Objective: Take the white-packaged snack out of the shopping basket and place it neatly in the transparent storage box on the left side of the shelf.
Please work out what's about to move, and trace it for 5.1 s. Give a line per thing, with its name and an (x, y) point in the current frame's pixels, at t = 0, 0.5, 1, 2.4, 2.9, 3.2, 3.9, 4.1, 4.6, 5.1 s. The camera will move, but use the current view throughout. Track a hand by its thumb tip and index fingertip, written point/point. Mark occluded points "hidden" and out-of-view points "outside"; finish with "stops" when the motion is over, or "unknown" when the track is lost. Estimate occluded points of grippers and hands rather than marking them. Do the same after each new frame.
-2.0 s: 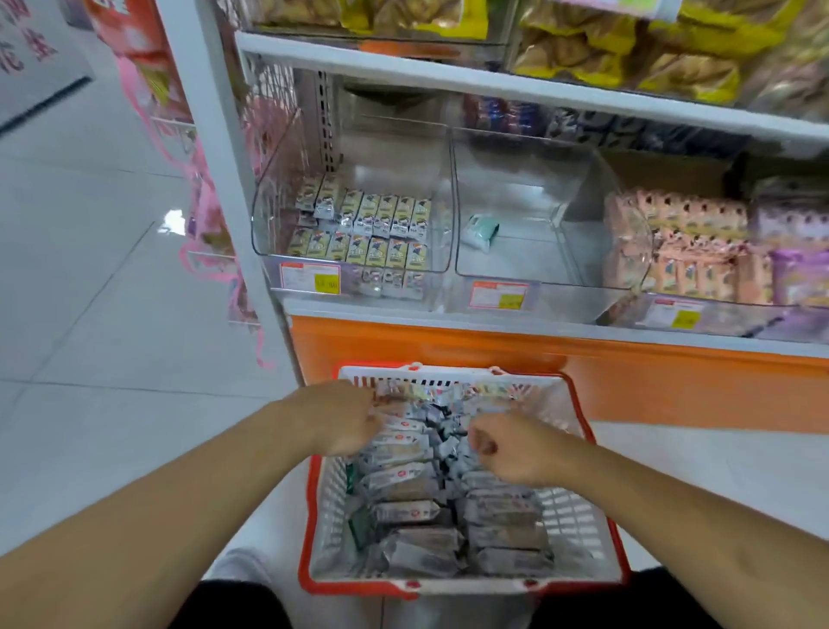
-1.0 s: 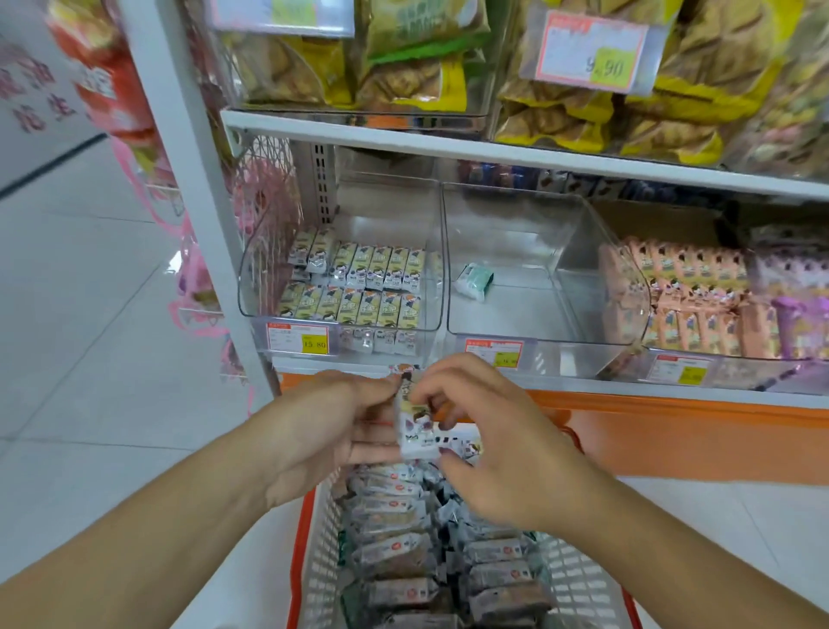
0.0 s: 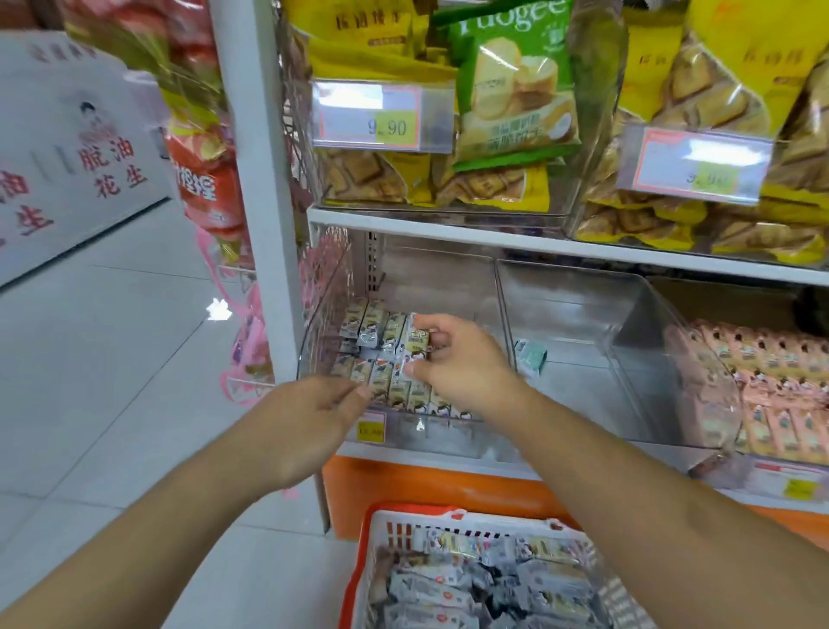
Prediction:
white and yellow snack packet: (414, 345) (390, 326) stops
white and yellow snack packet: hidden hidden hidden (537, 582) (478, 547) (471, 525) (411, 329) stops
left hand: (370, 385)/(370, 391) (375, 391)/(375, 398) (385, 415)/(398, 417) (490, 566)/(477, 588) (460, 459)/(459, 480) (466, 445)/(458, 476) (369, 388)/(361, 413) (376, 396)/(358, 422) (387, 396)/(373, 388) (423, 599)/(389, 598)
right hand: (403, 370)/(411, 321) (383, 334)/(392, 300) (430, 383)/(411, 361) (546, 627)/(549, 584) (519, 614)/(508, 504) (479, 569)/(471, 474) (400, 343)/(412, 295) (403, 341)/(410, 297) (408, 338)/(414, 304) outside

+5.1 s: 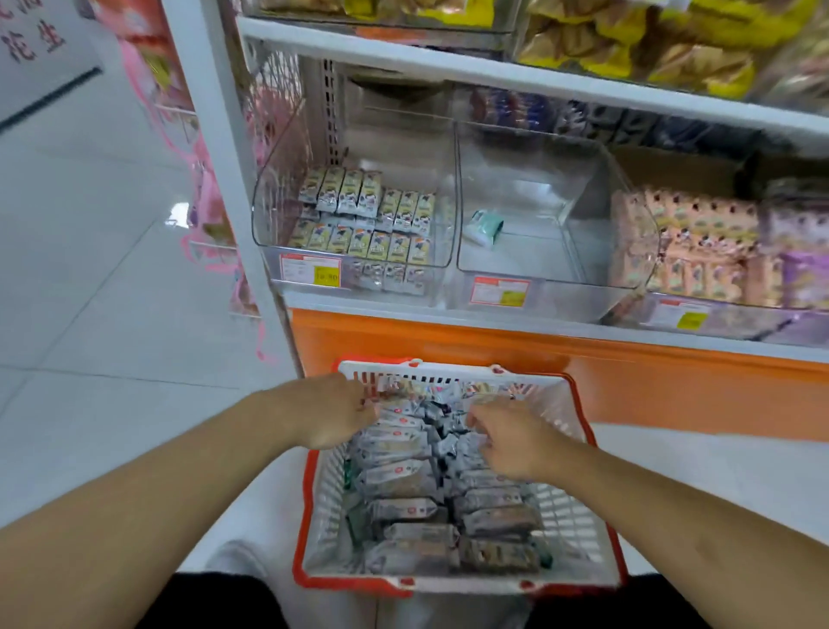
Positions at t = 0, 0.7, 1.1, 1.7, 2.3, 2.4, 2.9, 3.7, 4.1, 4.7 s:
white and yellow snack packet: hidden (469, 436) (435, 365) (416, 275) (393, 200) (390, 201) stops
left hand: (376, 405)/(351, 411) (385, 407)/(360, 431) (439, 324)/(448, 342) (394, 235)/(407, 251) (325, 226)/(310, 260) (328, 226)/(310, 257) (330, 225)/(331, 256) (374, 451)/(360, 424) (378, 446)/(360, 447) (466, 456)/(496, 329)
right hand: (485, 442)/(478, 436) (489, 442)/(468, 428) (448, 393)/(442, 351) (402, 311)/(409, 222) (389, 209)/(399, 167) (386, 210)/(396, 169) (380, 204)/(392, 162) (529, 540)/(508, 496) (523, 519)/(514, 513) (461, 337)/(474, 375)

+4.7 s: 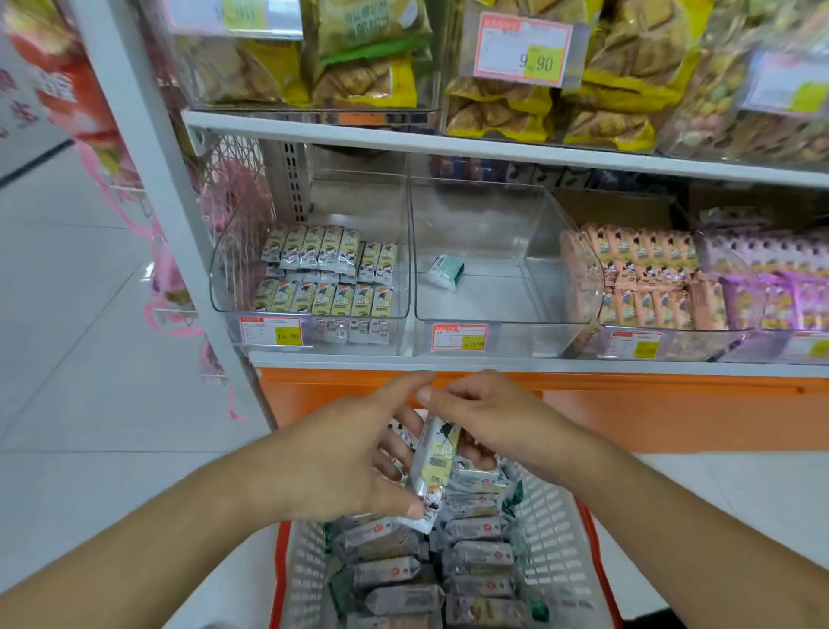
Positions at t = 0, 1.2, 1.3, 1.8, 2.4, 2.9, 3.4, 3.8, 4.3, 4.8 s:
white and yellow snack packet: (434, 467) (368, 254) stops
white and yellow snack packet: hidden hidden hidden hidden hidden hidden (450, 493) (428, 440) (391, 376) (376, 251)
left hand: (425, 516)/(447, 380) (372, 262)/(367, 216) (365, 260)/(359, 218) (371, 257)/(379, 229) (357, 362)/(366, 351) (345, 504)/(334, 445) (336, 493)/(328, 450) (421, 473)/(420, 390) (405, 426)/(398, 322) (386, 276)/(371, 214)
right hand: (416, 391)/(434, 426) (399, 343)/(416, 262) (398, 345)/(416, 262) (398, 344)/(414, 264) (450, 385)/(440, 347) (485, 504)/(485, 455) (471, 504)/(451, 477) (451, 441)/(398, 404) (409, 381)/(380, 332) (426, 350)/(443, 283)

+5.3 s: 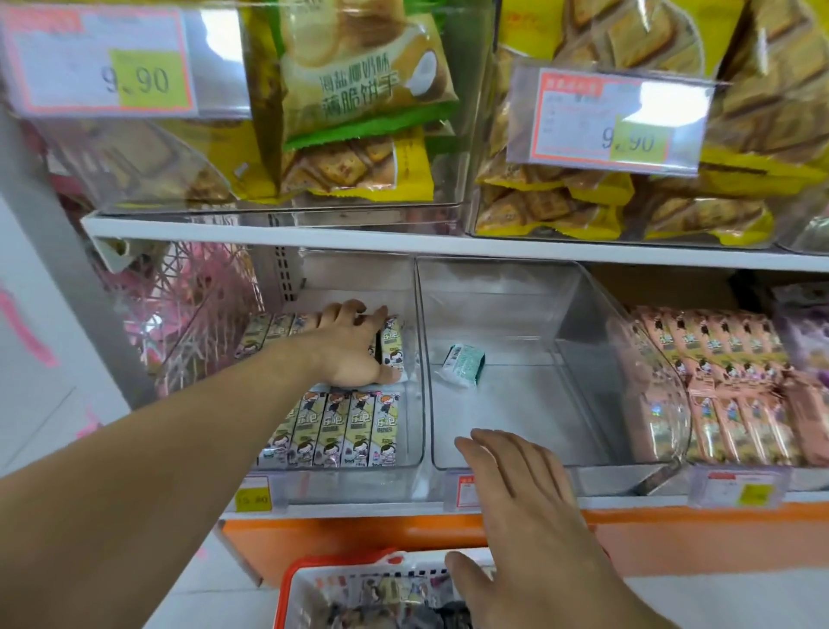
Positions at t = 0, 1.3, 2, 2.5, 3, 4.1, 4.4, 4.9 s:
white and yellow snack packet: hidden hidden outside outside (355, 512) (222, 405) stops
left hand: (398, 371)/(385, 302) outside outside outside/(375, 608) (250, 502)/(259, 456) (189, 471)/(207, 493) outside outside
right hand: (446, 574)/(458, 468) outside outside outside/(369, 590) (323, 575)/(339, 444) (252, 448)/(262, 386) (479, 605)/(464, 590) outside/(507, 595)

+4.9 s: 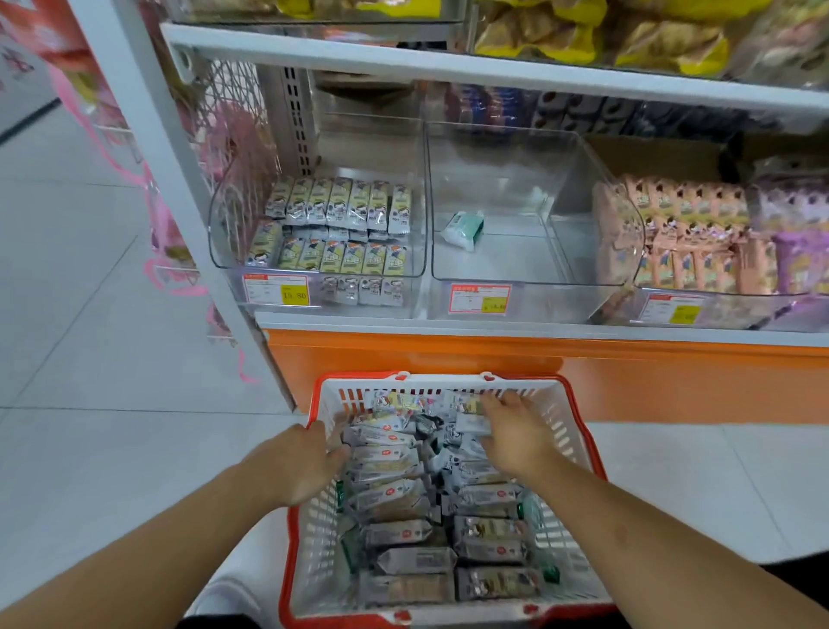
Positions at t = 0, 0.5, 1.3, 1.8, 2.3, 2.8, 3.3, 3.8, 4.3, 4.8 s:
white and yellow snack packet: (471, 418) (442, 384) (376, 356) (338, 247) (287, 238) stops
white and yellow snack packet: hidden hidden hidden hidden hidden hidden (478, 409) (447, 414) (382, 360) (346, 247)
left hand: (351, 437)/(329, 430) (382, 385)/(379, 403) (369, 317)/(363, 299) (253, 225)/(271, 232) (235, 212)/(232, 260) (315, 301)/(300, 334) (333, 441)/(329, 423) (413, 416)/(404, 387) (400, 335)/(373, 357) (290, 216)/(296, 239)
right hand: (494, 444)/(486, 405) (449, 396)/(444, 370) (370, 399)/(361, 301) (321, 283)/(342, 207) (275, 268)/(282, 232) (370, 292)/(366, 299) (479, 432)/(487, 396) (449, 416)/(436, 391) (389, 356)/(389, 270) (327, 291)/(338, 206)

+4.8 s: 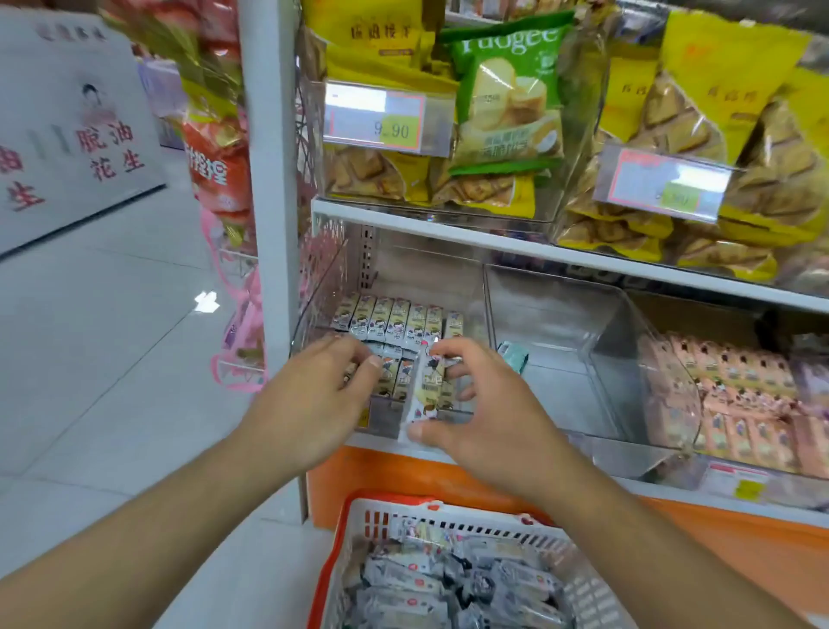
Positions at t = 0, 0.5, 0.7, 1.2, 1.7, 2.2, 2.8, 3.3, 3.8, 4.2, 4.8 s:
white and yellow snack packet: (426, 389) (369, 358) stops
white and yellow snack packet: hidden hidden hidden hidden hidden (423, 611) (434, 520) (421, 384) (388, 367) stops
left hand: (381, 355)/(378, 372) (347, 356)/(337, 382) (347, 360)/(339, 380) (374, 398)/(371, 389) (373, 609)/(361, 571) (383, 548)/(380, 548) (466, 494)/(433, 494) (374, 364)/(372, 375) (351, 369)/(341, 400) (353, 370)/(345, 400) (381, 580)/(367, 569)
right hand: (405, 431)/(424, 350) (352, 390)/(373, 328) (350, 389)/(372, 328) (421, 429)/(425, 412) outside/(417, 588) (458, 616)/(433, 588) (435, 573)/(448, 480) (403, 406)/(428, 344) (373, 391)/(387, 348) (381, 378)/(387, 339) (423, 626)/(419, 571)

